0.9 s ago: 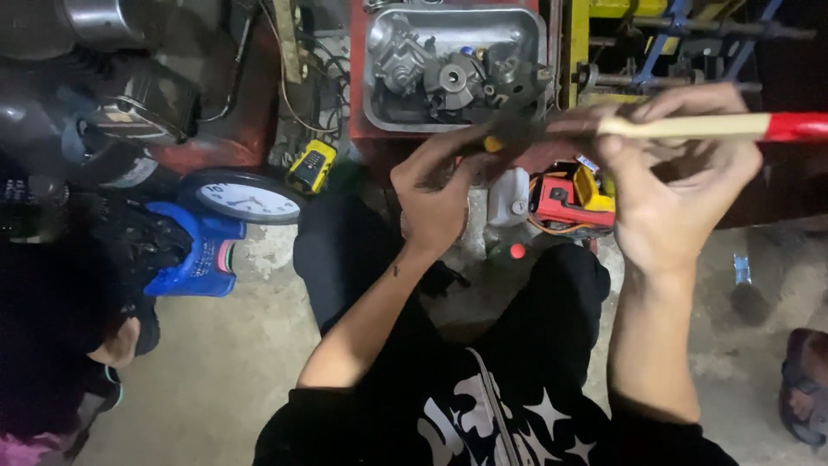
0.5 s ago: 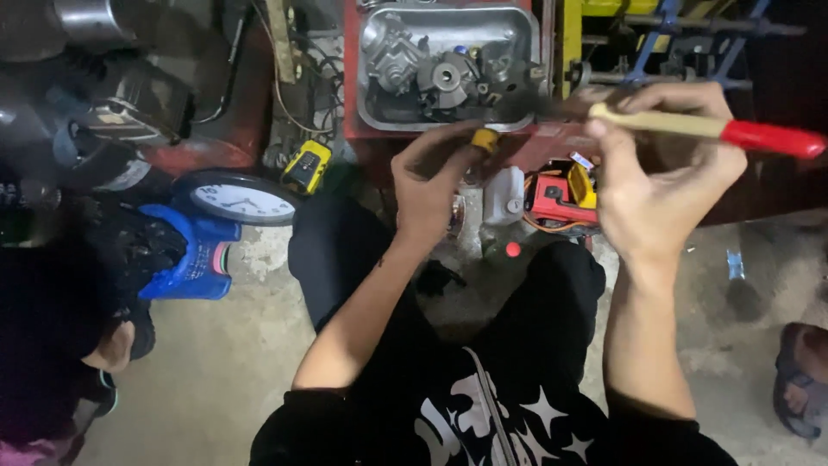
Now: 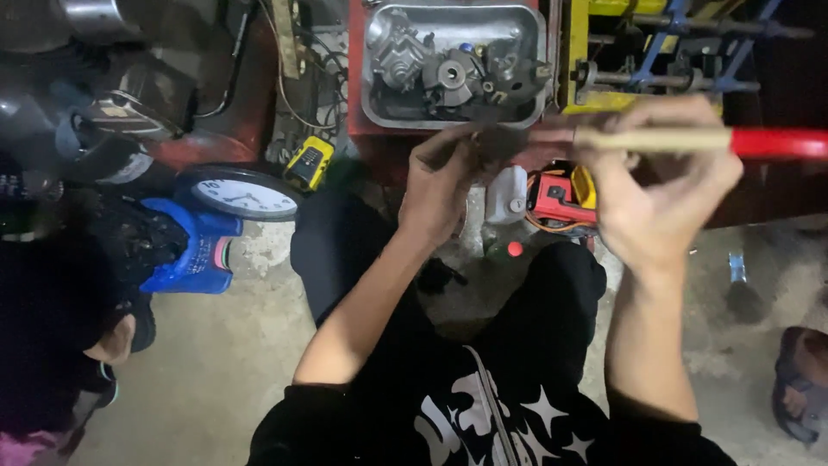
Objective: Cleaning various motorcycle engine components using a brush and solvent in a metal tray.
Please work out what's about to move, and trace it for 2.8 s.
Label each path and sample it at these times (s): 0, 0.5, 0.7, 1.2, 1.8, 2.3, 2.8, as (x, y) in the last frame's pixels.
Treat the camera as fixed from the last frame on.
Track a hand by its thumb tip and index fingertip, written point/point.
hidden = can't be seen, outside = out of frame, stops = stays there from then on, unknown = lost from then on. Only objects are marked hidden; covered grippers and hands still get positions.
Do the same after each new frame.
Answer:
wooden brush with red-tipped handle: (653, 140) (648, 157) (671, 145) (641, 147) (658, 146) (657, 144) (645, 154)
left hand: (472, 140)/(487, 130) (472, 148)/(482, 138) (481, 152)/(486, 140) (483, 152)/(476, 115) (484, 162)/(466, 105) (500, 165)/(443, 84) (498, 163)/(429, 83)
right hand: (591, 122)/(629, 122) (583, 128)/(619, 128) (606, 123)/(659, 131) (590, 127)/(614, 126) (592, 124)/(632, 127) (595, 125)/(611, 121) (601, 134)/(613, 134)

